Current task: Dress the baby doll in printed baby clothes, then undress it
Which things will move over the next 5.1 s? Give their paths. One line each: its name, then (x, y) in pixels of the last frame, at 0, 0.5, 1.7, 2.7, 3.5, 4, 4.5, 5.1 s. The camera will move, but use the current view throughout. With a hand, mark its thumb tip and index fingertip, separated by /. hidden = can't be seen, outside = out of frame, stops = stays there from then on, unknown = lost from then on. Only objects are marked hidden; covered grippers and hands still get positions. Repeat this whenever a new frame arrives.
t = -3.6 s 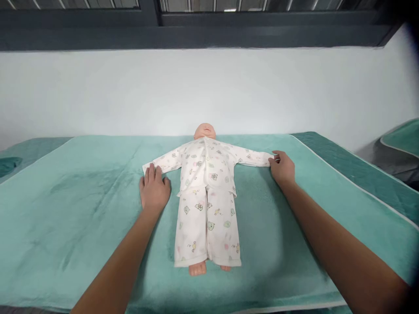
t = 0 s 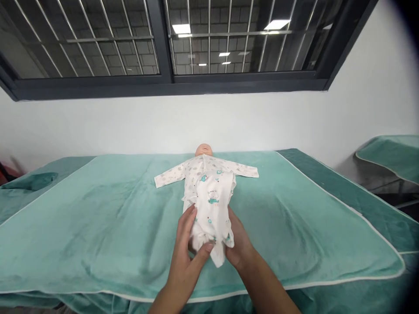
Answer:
white baby shirt with teal print: (213, 212) (269, 183) (247, 175) stops
left hand: (208, 241)/(196, 210) (178, 224)/(178, 214) (200, 157)/(206, 154) (200, 162)/(203, 160) (202, 163)/(205, 162) (202, 164)/(204, 162) (203, 167)/(206, 168) (204, 170)/(205, 172)
right hand: (221, 199)/(203, 198) (268, 174)/(270, 176) (208, 157)/(205, 155) (206, 156)/(206, 158) (208, 164)/(208, 159) (208, 161)/(207, 160) (207, 165)/(209, 167) (207, 164)/(206, 166)

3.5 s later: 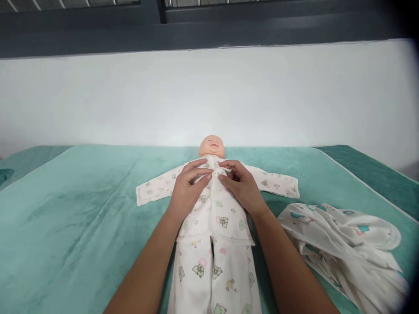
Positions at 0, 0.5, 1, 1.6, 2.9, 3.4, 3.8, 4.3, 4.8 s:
white baby shirt with green bear print: (214, 201) (215, 201) (213, 201) (213, 202) (252, 202) (254, 223) (252, 206) (172, 210) (174, 211)
left hand: (210, 175)/(215, 172) (210, 176)/(215, 172) (212, 185)/(217, 185) (215, 190)/(215, 193) (161, 191)/(170, 184) (187, 172)/(195, 164) (172, 172)/(177, 166) stops
right hand: (221, 176)/(221, 167) (222, 173)/(219, 169) (221, 181)/(223, 186) (219, 180)/(218, 181) (253, 171)/(255, 177) (235, 169)/(227, 163) (241, 165)/(237, 166) (183, 175)/(183, 170) (181, 180)/(181, 174)

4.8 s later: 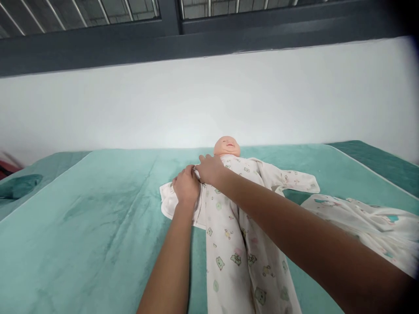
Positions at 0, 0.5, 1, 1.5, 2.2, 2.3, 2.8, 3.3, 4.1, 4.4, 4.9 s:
baby doll: (229, 201) (229, 201) (250, 189) (252, 192) (238, 183) (235, 180) (235, 180) (240, 193) (232, 190) (229, 191) (227, 191)
white baby shirt with green bear print: (198, 208) (198, 205) (205, 204) (206, 205) (201, 206) (201, 206) (276, 199) (277, 198) (273, 196) (271, 195) (270, 192)
left hand: (193, 171)/(196, 168) (190, 171)/(194, 166) (185, 176)/(190, 171) (189, 179)/(190, 164) (197, 178)/(192, 172) (197, 179)/(191, 173) (197, 181)/(192, 168) (264, 177)/(264, 175) (251, 169)/(257, 164) (245, 165)/(250, 160) (246, 166)/(249, 162)
right hand: (201, 178)/(199, 173) (201, 178)/(199, 174) (213, 171)/(216, 166) (211, 170)/(215, 165) (244, 155)/(236, 156) (256, 164)/(249, 159) (280, 169)/(274, 164) (277, 168)/(274, 165) (283, 167)/(279, 164) (285, 169)/(284, 164) (289, 166)/(292, 162)

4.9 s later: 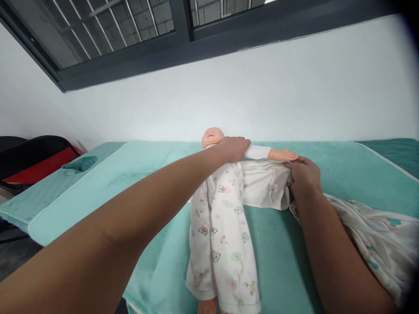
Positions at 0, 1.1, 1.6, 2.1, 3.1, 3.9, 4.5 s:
baby doll: (217, 176) (224, 165) stops
white baby pants with green bear print: (221, 231) (220, 211) (222, 222) (221, 223) (222, 225) (218, 222) (222, 227)
left hand: (240, 158)/(245, 154) (206, 162)/(206, 161) (216, 166)/(213, 165) (215, 163)/(213, 163) (212, 166)/(208, 173) (201, 176)/(199, 169) (207, 200)/(203, 187)
right hand: (287, 161)/(292, 157) (237, 166)/(234, 159) (231, 169)/(234, 156) (234, 168)/(241, 166) (240, 188)/(248, 187) (243, 183)/(247, 184) (244, 209)/(250, 196)

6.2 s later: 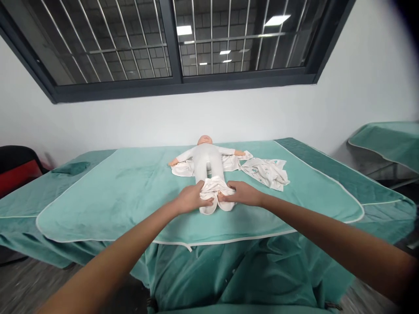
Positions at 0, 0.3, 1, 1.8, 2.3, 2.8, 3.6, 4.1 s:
baby doll: (207, 157) (207, 157) (207, 157) (207, 157) (207, 157) (208, 161) (162, 158) (156, 157)
white baby pants with green bear print: (215, 194) (217, 211) (202, 192) (202, 180) (181, 200) (183, 194) stops
left hand: (214, 202)/(206, 192) (205, 213)/(199, 202) (196, 211)/(192, 187) (195, 135)/(193, 124) (175, 170)/(175, 164) (201, 160)/(202, 162) (153, 157)/(158, 162) (147, 160)/(145, 156)
right hand: (222, 198)/(232, 195) (238, 208)/(246, 201) (234, 189)/(245, 174) (192, 118)/(189, 132) (194, 151)/(195, 149) (209, 144)/(216, 141) (161, 142)/(163, 140) (177, 148)/(181, 150)

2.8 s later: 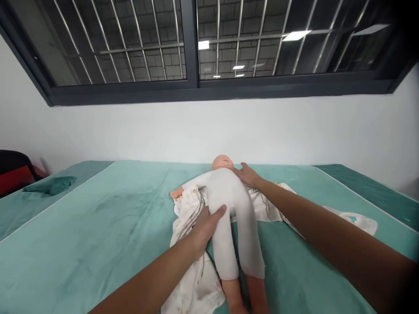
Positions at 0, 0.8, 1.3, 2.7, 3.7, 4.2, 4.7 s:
baby doll: (228, 194) (160, 181) (153, 180) (159, 179) stops
white baby pants with green bear print: (191, 262) (191, 262) (191, 262) (252, 234) hidden hidden hidden
left hand: (224, 205)/(223, 202) (150, 186)/(157, 192) (142, 189)/(141, 181) (267, 209)/(244, 170) unknown
right hand: (231, 169)/(240, 163) (165, 162)/(168, 158) (185, 169)/(191, 171) (257, 202)/(238, 195) (229, 247)/(225, 254) (250, 266)/(241, 271) (372, 260)/(364, 240)

